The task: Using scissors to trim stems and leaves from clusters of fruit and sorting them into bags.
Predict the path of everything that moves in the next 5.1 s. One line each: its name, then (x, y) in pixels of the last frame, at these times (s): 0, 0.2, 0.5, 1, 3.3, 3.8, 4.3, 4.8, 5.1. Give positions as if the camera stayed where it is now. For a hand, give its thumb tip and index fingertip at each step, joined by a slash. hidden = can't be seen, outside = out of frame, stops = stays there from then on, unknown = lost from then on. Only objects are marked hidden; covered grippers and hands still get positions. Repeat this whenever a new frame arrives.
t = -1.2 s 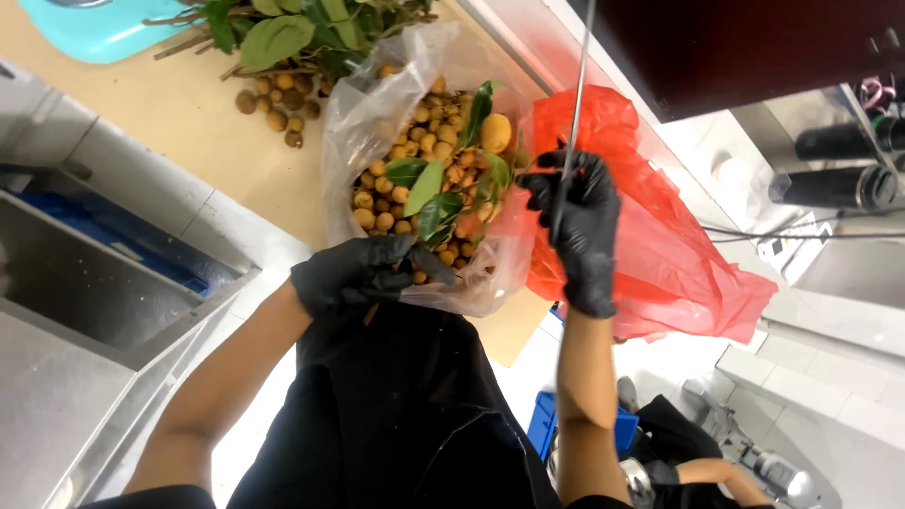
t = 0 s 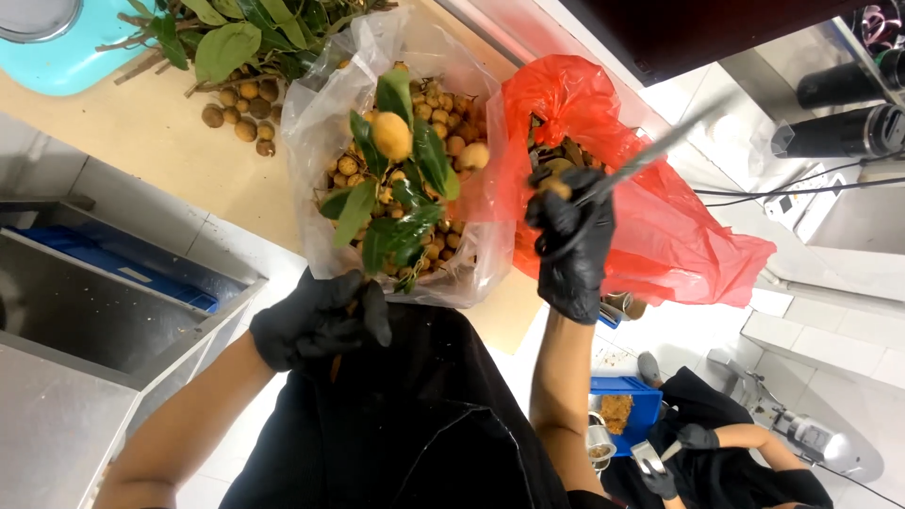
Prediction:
large metal scissors: (615, 178) (568, 174) (543, 174) (565, 143) (480, 230) (686, 313) (688, 361) (659, 336) (657, 327)
single longan fruit: (554, 188) (510, 235) (481, 238) (499, 197) hidden hidden hidden hidden hidden
left hand: (356, 268)/(374, 331) (342, 260)/(361, 320) (330, 259)/(342, 327) (331, 296)/(322, 317) unknown
right hand: (543, 193)/(557, 187) (530, 239)/(517, 214) (508, 227)/(502, 209) (517, 196)/(520, 154) (461, 252)/(461, 230) (680, 348)/(639, 294) (668, 406)/(631, 340) (651, 374)/(604, 316) (654, 367)/(603, 311)

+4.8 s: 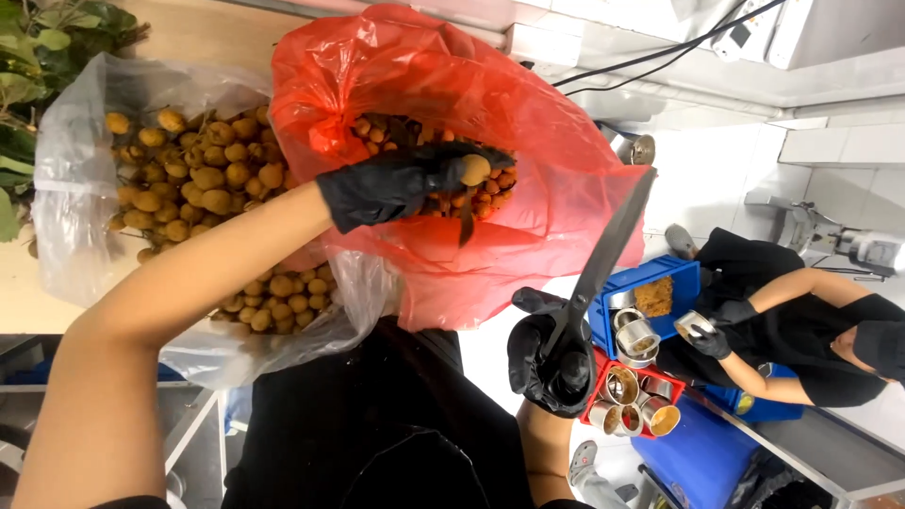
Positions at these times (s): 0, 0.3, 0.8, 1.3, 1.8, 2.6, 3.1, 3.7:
large metal scissors: (581, 297) (567, 297) (586, 290) (574, 283) (569, 273) (539, 318) (352, 329) (291, 295)
longan branch with long brown stem: hidden hidden hidden hidden (459, 165) (487, 174) (213, 289) (197, 312)
single longan fruit: (474, 170) (456, 184) (212, 213) hidden hidden hidden hidden hidden
left hand: (455, 166)/(488, 161) (443, 190)/(475, 173) (227, 227)/(220, 187) (408, 124)/(401, 122) (450, 164)/(460, 151) (512, 180)/(510, 149) (219, 257)/(190, 237) (197, 287)/(198, 270)
right hand: (573, 353)/(524, 290) (561, 356)/(513, 292) (565, 337)/(533, 280) (539, 326)/(522, 277) (539, 313)/(520, 269) (573, 394)/(498, 365) (405, 353)/(352, 354) (304, 325)/(291, 314)

